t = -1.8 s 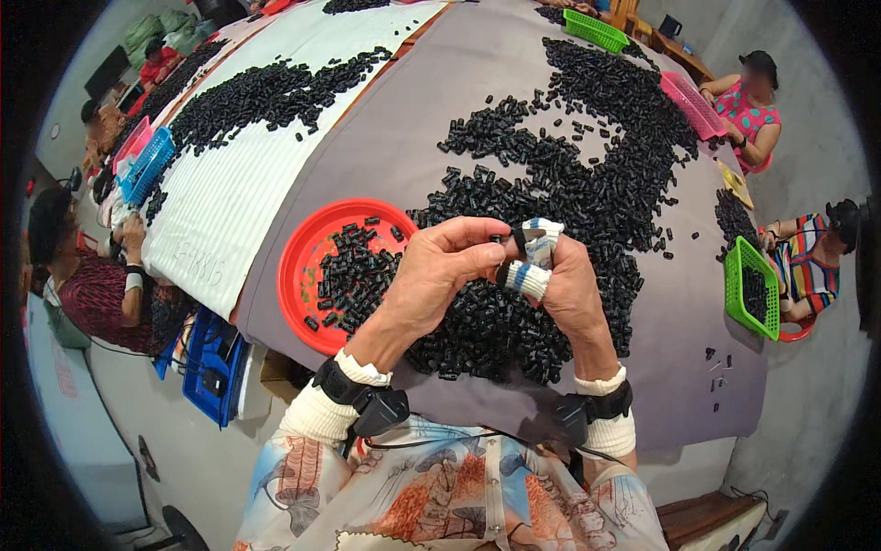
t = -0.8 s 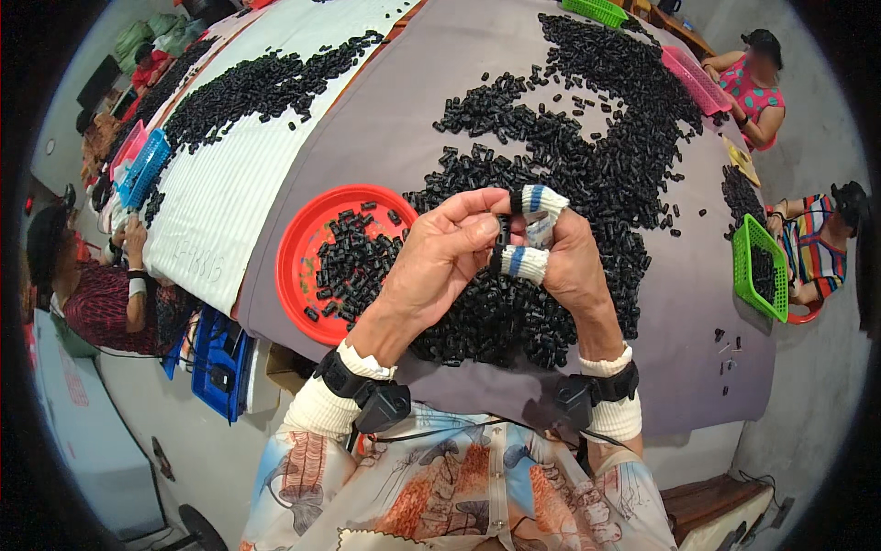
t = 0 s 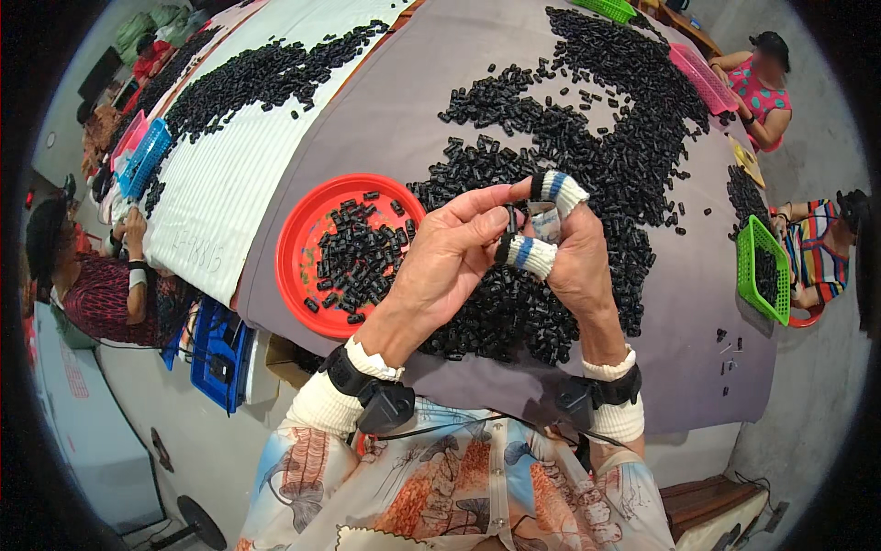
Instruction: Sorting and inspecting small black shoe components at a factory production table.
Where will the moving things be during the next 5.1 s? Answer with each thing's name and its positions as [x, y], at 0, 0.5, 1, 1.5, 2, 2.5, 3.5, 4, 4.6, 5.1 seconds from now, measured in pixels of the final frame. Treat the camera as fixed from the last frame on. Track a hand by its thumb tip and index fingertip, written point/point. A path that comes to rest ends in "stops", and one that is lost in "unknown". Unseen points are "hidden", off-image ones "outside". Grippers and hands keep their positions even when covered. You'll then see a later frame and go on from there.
small trimming blade with wrapped handle: [545, 220] [540, 211] [537, 215] [533, 217] [532, 215] [529, 218] [527, 221] [542, 211] [538, 218] [535, 210]
left hand: [505, 209]/[521, 191] [493, 200]/[506, 181] [503, 205]/[520, 188] [500, 202]/[518, 193] [496, 199]/[515, 189] [496, 203]/[517, 194] [495, 207]/[512, 196] [490, 204]/[506, 188] [505, 213]/[506, 191] [489, 211]/[499, 186]
right hand: [501, 243]/[517, 198] [503, 239]/[525, 204] [509, 251]/[525, 242] [505, 247]/[519, 243] [501, 248]/[518, 244] [499, 253]/[517, 241] [496, 253]/[516, 241] [506, 243]/[519, 209] [502, 244]/[511, 209] [500, 235]/[521, 200]

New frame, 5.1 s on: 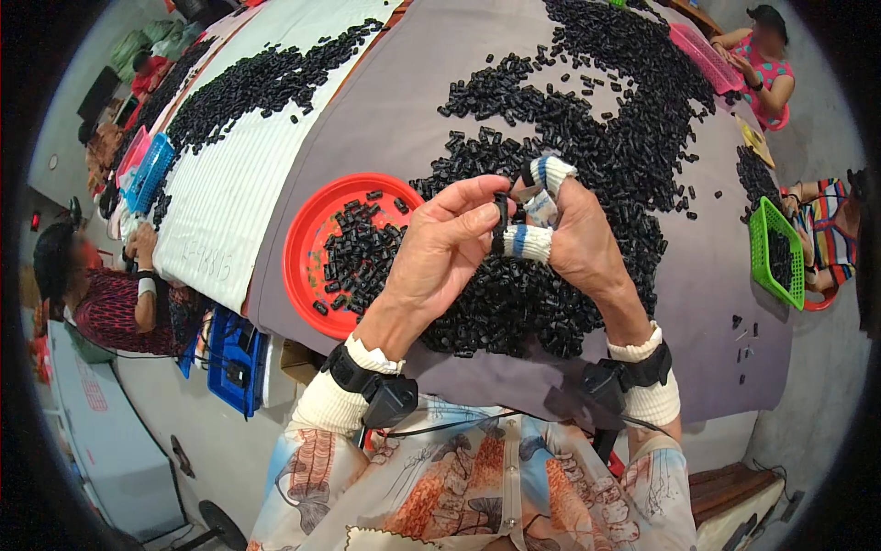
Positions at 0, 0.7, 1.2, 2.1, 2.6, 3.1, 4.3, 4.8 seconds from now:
small trimming blade with wrapped handle: [535, 202] [507, 219] [565, 196] [557, 210] [556, 212] [555, 214] [535, 206] [529, 211]
small black plastic shoe component: [501, 212] [486, 224] hidden hidden hidden hidden hidden hidden
left hand: [488, 206]/[497, 180] [477, 207]/[489, 190] [383, 237]/[384, 222] [500, 205]/[515, 197] [494, 206]/[517, 192] [499, 202]/[511, 198] [489, 196]/[513, 184] [492, 198]/[515, 188]
right hand: [500, 230]/[521, 193] [479, 245]/[500, 228] [568, 228]/[558, 231] [527, 236]/[527, 195] [517, 237]/[515, 195] [514, 242]/[516, 199] [507, 242]/[519, 231] [501, 250]/[520, 233]

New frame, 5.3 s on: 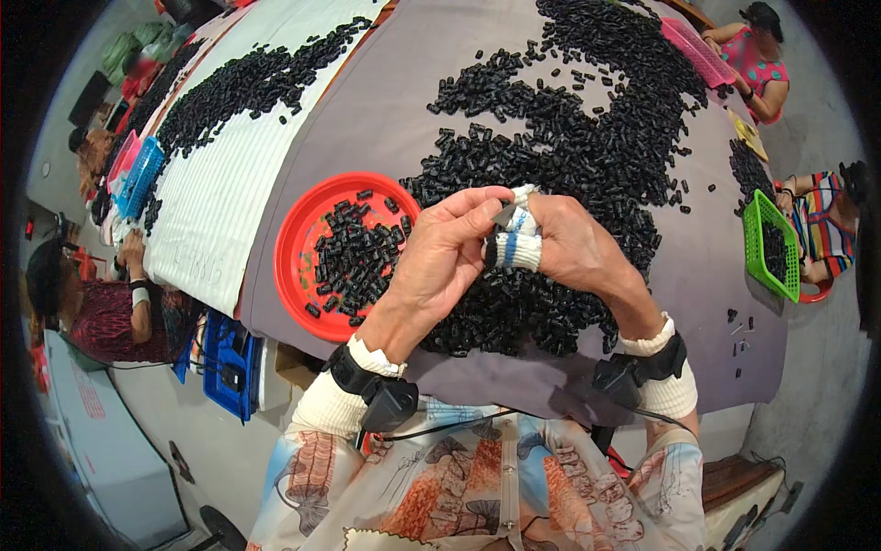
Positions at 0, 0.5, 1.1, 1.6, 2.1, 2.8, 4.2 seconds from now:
small trimming blade with wrapped handle: [516, 219] [520, 201] [512, 207] [519, 198] [515, 199] [515, 198] [514, 180]
small black plastic shoe component: [494, 227] [495, 211] [488, 218] [495, 209] [491, 212] [479, 205] hidden
left hand: [486, 198]/[505, 191] [476, 191]/[499, 179] [474, 195]/[494, 185] [476, 185]/[496, 173] [473, 186]/[495, 175] [458, 187]/[478, 175] [386, 222]/[381, 200]
right hand: [493, 247]/[509, 231] [489, 249]/[512, 233] [479, 256]/[502, 230] [488, 243]/[513, 237] [484, 250]/[503, 227] [481, 244]/[499, 232] [513, 209]/[497, 202]

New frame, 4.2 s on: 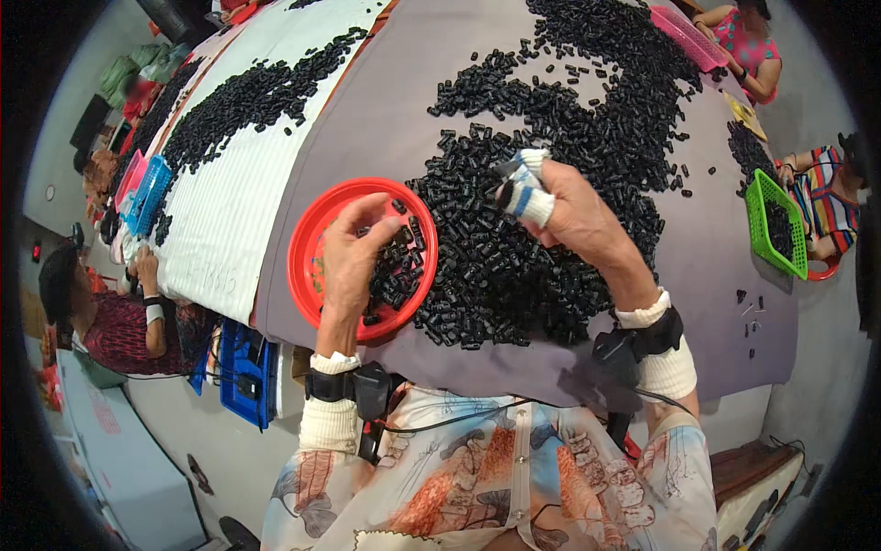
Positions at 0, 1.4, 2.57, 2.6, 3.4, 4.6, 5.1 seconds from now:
small trimming blade with wrapped handle: [515, 172] [538, 171] [547, 178] [548, 177] [527, 180] [525, 192] [522, 194]
small black plastic shoe component: hidden [511, 196] [502, 179] [503, 178] [502, 192] [504, 204] [503, 206]
left hand: [395, 219]/[389, 200] [494, 188]/[501, 181] [496, 188]/[500, 158] [496, 187]/[500, 157] [484, 177]/[502, 156] [487, 186]/[505, 166] [489, 190]/[503, 171]
right hand: [515, 200]/[500, 194] [519, 201]/[509, 176] [514, 213]/[518, 175] [513, 213]/[518, 172] [501, 219]/[517, 207] [501, 227]/[517, 219] [496, 235]/[519, 224]

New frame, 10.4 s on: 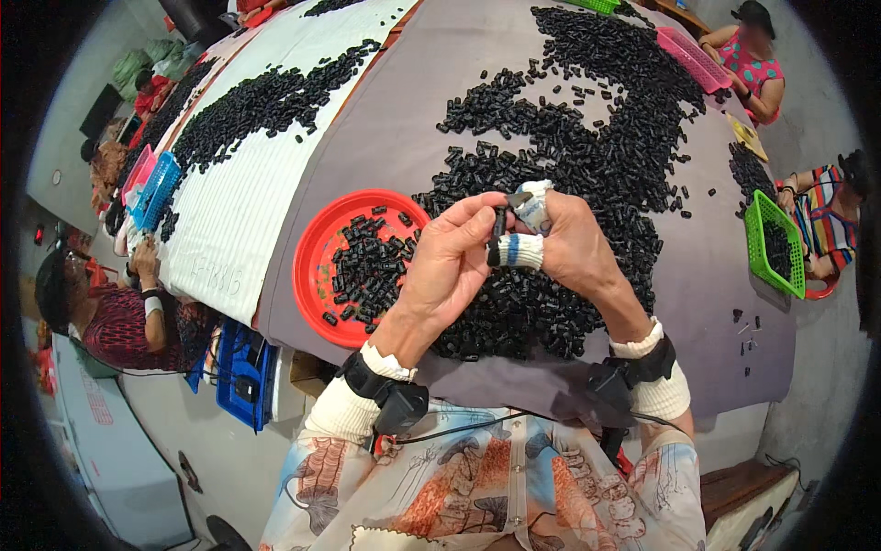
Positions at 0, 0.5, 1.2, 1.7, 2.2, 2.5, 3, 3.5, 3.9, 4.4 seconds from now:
small trimming blade with wrapped handle: [529, 207] [514, 198] [507, 222] [504, 226] [508, 221] [505, 226] [548, 197] [568, 219] [555, 215] [545, 213]
small black plastic shoe component: [498, 222] [492, 217] [485, 231] [485, 236] [487, 234] [486, 236] hidden hidden hidden hidden
left hand: [481, 209]/[497, 195] [477, 207]/[493, 200] [469, 210]/[486, 202] [474, 214]/[490, 205] [478, 212]/[492, 204] [478, 213]/[491, 203] [380, 236]/[384, 228] [499, 263]/[492, 249] [497, 225]/[503, 221] [496, 228]/[505, 221]
right hand: [493, 248]/[513, 232] [485, 238]/[493, 214] [481, 263]/[497, 248] [481, 263]/[491, 252] [482, 258]/[495, 248] [477, 258]/[492, 251] [540, 221]/[536, 231] [565, 236]/[564, 246] [542, 237]/[536, 225] [520, 240]/[519, 210]

